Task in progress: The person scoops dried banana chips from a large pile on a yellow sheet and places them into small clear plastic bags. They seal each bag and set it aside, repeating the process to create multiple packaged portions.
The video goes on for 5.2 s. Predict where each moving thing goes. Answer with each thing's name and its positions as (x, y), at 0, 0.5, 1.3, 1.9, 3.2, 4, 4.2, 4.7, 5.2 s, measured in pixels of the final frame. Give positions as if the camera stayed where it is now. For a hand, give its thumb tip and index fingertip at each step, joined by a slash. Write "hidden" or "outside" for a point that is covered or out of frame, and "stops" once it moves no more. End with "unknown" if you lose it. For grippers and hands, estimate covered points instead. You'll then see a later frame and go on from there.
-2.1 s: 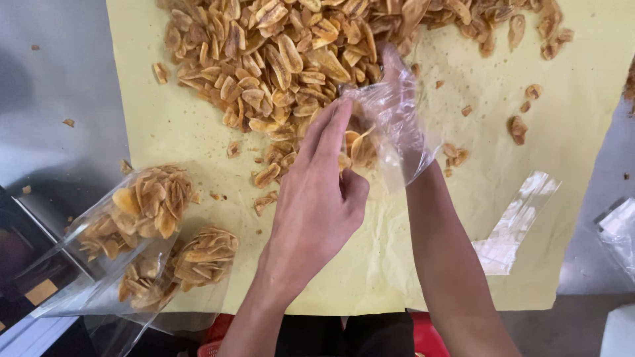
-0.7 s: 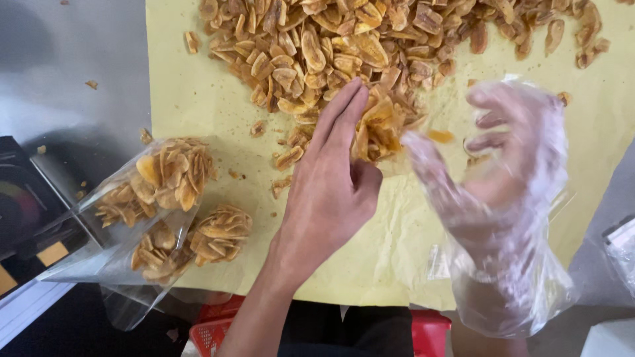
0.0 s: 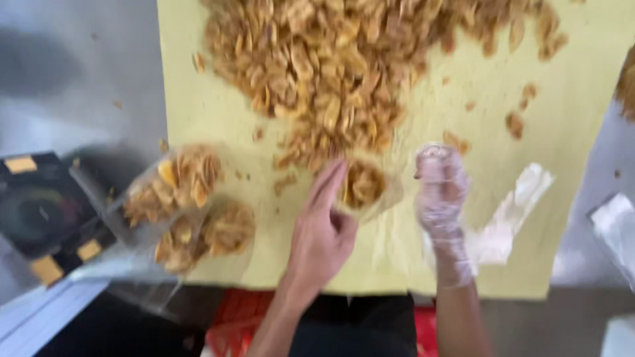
clear plastic bag of banana chips: (365, 185) (341, 176) (342, 157) (337, 213) (260, 182) (274, 173) stops
left hand: (345, 218)/(341, 165) (330, 212)/(320, 163) (336, 196)/(318, 144) (326, 256)/(320, 197) (235, 202)/(233, 222) (226, 198)/(228, 189) (233, 190)/(227, 188) (334, 235)/(324, 218) (434, 233)/(446, 208)
right hand: (419, 165)/(423, 162) (363, 116)/(373, 97) (358, 184)/(359, 158) (376, 254)/(388, 255) (517, 337)/(519, 328) (552, 302)/(554, 294) (536, 270)/(538, 264) (449, 242)/(459, 216) (487, 232)/(495, 230)

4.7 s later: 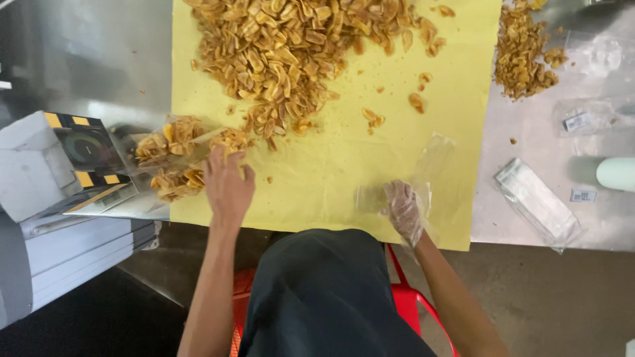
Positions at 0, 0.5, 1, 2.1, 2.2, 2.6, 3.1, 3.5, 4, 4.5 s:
clear plastic bag: (377, 199) (386, 189) (391, 180) (439, 229) (435, 236) (455, 224) (456, 223) (434, 204) (444, 201) (489, 160)
left hand: (248, 167)/(241, 155) (364, 197)/(371, 176) (361, 187)/(356, 183) (409, 228)/(411, 232) (413, 229)/(407, 223) (434, 223)/(420, 204) (424, 222)/(420, 216) (396, 217)/(412, 175) (431, 235)/(450, 215) (444, 249)/(444, 252)
right hand: (383, 209)/(386, 184) (399, 189)/(403, 186) (442, 219)/(449, 213) (431, 226)/(428, 232) (424, 228)/(422, 235) (430, 233)/(445, 216) (441, 231)/(447, 232) (431, 235)/(429, 220) (436, 222)/(443, 192) (461, 185)/(482, 162)

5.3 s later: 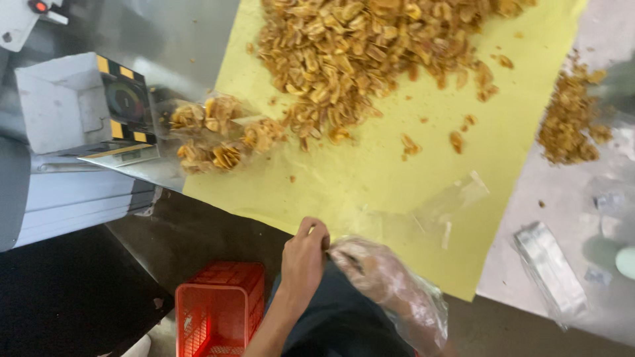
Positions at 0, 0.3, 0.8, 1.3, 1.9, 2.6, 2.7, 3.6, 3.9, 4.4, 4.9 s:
clear plastic bag: (337, 238) (276, 232) (273, 234) (319, 131) (370, 90) (372, 95) (377, 95) (345, 83) (351, 79) (370, 92) (365, 88)
handful of banana chips: hidden hidden hidden (381, 90) (442, 67) (382, 81) (376, 75) hidden hidden hidden hidden
handful of banana chips: hidden hidden hidden hidden hidden hidden hidden hidden hidden (441, 68) (359, 80)
left hand: (320, 241)/(324, 240) (302, 250)/(305, 252) (306, 244)/(304, 249) (310, 165)/(314, 149) (371, 116)/(367, 76) (386, 113)/(366, 75) (379, 107)/(363, 75) (338, 101)/(340, 66) (349, 96)/(352, 58) (364, 112)/(363, 77) (358, 107)/(357, 70)
right hand: (345, 258)/(345, 251) (316, 173)/(314, 146) (319, 104)/(316, 74) (373, 107)/(377, 85) (439, 84)/(439, 74) (360, 87)/(379, 60) (364, 88)/(379, 61) (362, 110)/(380, 83) (372, 123)/(366, 107) (433, 71)/(442, 63) (365, 83)/(372, 67)

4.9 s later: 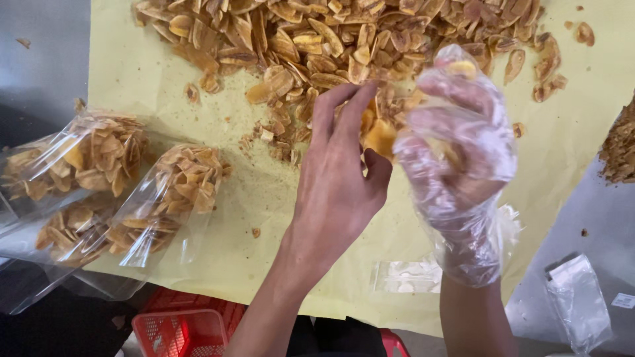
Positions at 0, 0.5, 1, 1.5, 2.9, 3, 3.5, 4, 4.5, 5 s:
clear plastic bag: (382, 127) (331, 138) (331, 127) (352, 125) (334, 263) (338, 293) (334, 286) (313, 295) (313, 274) (322, 272)
left hand: (366, 160)/(365, 89) (316, 168)/(311, 101) (322, 161)/(315, 92) (337, 157)/(332, 83) (314, 292)/(318, 244) (316, 328)/(324, 282) (316, 317)/(319, 286) (312, 341)/(309, 298) (294, 299)/(300, 260) (307, 298)/(311, 252)
right hand: (394, 142)/(414, 111) (350, 169)/(403, 116) (366, 118)/(369, 92) (451, 106)/(473, 95) (379, 273)/(389, 279) (383, 287)/(396, 296) (383, 304)/(387, 296) (371, 173)/(404, 147) (392, 162)/(403, 156) (339, 290)/(344, 275)

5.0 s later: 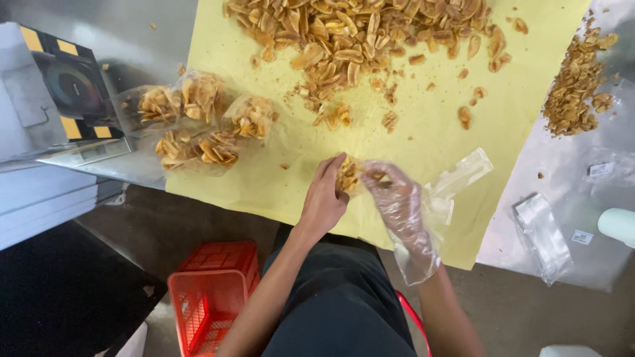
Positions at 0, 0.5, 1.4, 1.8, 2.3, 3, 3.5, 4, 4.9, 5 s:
clear plastic bag: (349, 176) (319, 167) (133, 52) (127, 59) (144, 56) stops
clear plastic bag: (462, 173) (462, 173) (462, 173) (462, 173) (482, 176) (585, 244) outside outside outside outside
left hand: (338, 192)/(343, 153) (298, 190)/(301, 136) (124, 49)/(120, 41) (129, 66)/(101, 40) (367, 193)/(368, 166) (514, 222)/(496, 199) (560, 260)/(548, 262) (560, 260)/(550, 247) (609, 281)/(570, 258) (619, 253)/(577, 245)
right hand: (363, 178)/(367, 167) (397, 131)/(436, 100) (429, 237)/(448, 227) (421, 220)/(443, 202) (432, 165)/(473, 174) (502, 239)/(533, 223) (552, 257)/(549, 253) (550, 260)/(545, 260) (591, 272)/(619, 273) (589, 272)/(618, 276)

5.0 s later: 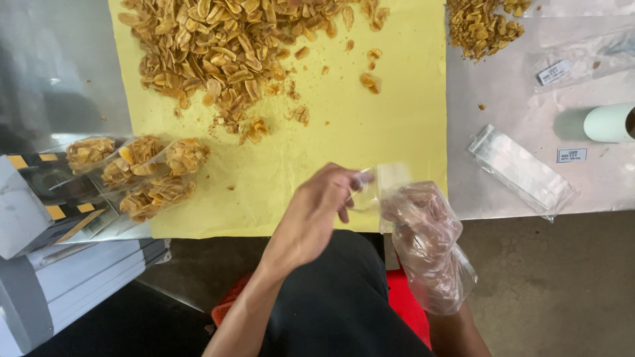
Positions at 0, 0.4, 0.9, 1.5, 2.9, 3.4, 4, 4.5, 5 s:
clear plastic bag: (383, 184) (374, 156) (368, 161) (387, 146) (267, 182) (222, 91) (230, 60) (227, 63) (208, 71)
handful of banana chips: hidden hidden hidden hidden hidden (295, 6) outside (200, 37) hidden
left hand: (352, 177)/(365, 180) (349, 169)/(359, 154) (357, 195)/(365, 152) (400, 232)/(405, 231) (265, 210)/(254, 202) (212, 122)/(206, 89) (225, 83)/(206, 45) (224, 82)/(200, 43) (209, 96)/(181, 52)
right hand: (385, 200)/(387, 196) (390, 177)/(386, 171) (373, 199)/(370, 184) (392, 163)/(389, 135) outside (276, 24)/outside (259, 7)/outside (201, 55)/(207, 41) (266, 85)/(305, 38)

